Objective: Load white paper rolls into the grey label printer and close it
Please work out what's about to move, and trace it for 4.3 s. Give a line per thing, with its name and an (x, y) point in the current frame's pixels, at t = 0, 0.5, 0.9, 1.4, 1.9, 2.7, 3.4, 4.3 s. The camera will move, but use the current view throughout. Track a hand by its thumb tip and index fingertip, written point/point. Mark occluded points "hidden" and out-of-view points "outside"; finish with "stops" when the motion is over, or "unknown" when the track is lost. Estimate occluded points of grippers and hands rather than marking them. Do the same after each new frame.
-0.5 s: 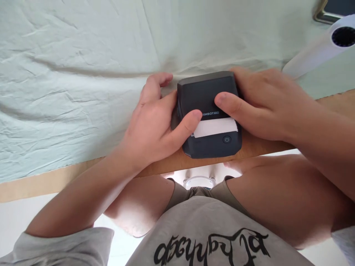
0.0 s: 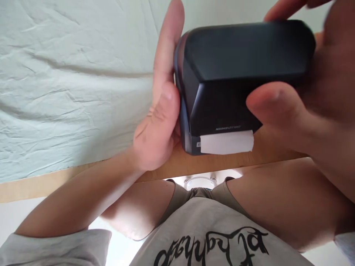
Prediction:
grey label printer: (233, 92) (223, 102) (220, 112) (218, 114) (227, 109) (226, 105) (223, 109) (220, 108)

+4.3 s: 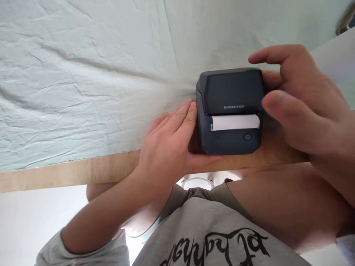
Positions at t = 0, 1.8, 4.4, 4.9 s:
white paper roll with narrow core: hidden (334, 52) (276, 64) (276, 64)
white paper roll with wide core: (336, 59) hidden (313, 79) (308, 78)
left hand: (225, 154)/(205, 101) (221, 149)/(201, 102) (220, 149)/(199, 102) (220, 149)/(198, 102)
right hand: (266, 99)/(242, 64) (272, 82)/(287, 72) (282, 94)/(295, 61) (275, 91)/(287, 64)

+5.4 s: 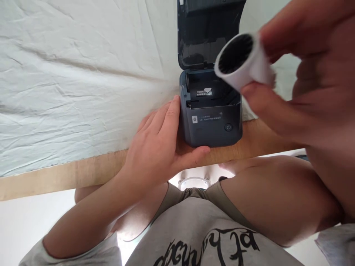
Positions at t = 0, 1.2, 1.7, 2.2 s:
left hand: (210, 146)/(186, 97) (206, 146)/(205, 126) (204, 146)/(202, 124) (202, 145)/(202, 103)

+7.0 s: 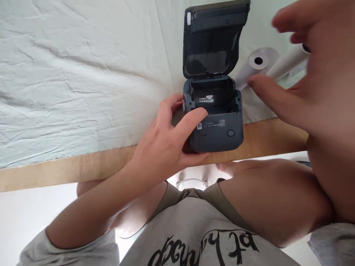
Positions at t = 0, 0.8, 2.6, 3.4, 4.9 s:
white paper roll with narrow core: (252, 67) (256, 77) (256, 82) (223, 93) (217, 108)
left hand: (201, 144)/(205, 117) (204, 145)/(203, 116) (204, 145)/(203, 114) (208, 147)/(205, 111) (199, 147)/(215, 128)

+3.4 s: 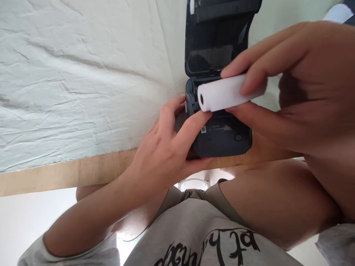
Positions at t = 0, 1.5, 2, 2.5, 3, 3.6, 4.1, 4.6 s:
white paper roll with narrow core: (230, 92) (223, 109) hidden hidden hidden hidden hidden (222, 104)
left hand: (212, 151)/(210, 113) (202, 150)/(220, 131) (201, 149)/(218, 131) (209, 151)/(211, 102) (216, 155)/(197, 95) (217, 156)/(193, 103) (203, 145)/(184, 102) (186, 129)/(166, 139)
right hand: (231, 94)/(227, 88) (262, 68)/(260, 47) (268, 56)/(255, 30) (225, 100)/(213, 74) (234, 77)/(223, 70) (235, 68)/(223, 75) (227, 108)/(237, 51) (278, 18)/(250, 65)

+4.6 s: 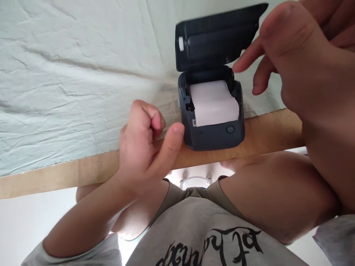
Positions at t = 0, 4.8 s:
left hand: (177, 124)/(158, 134) (189, 148)/(173, 178)

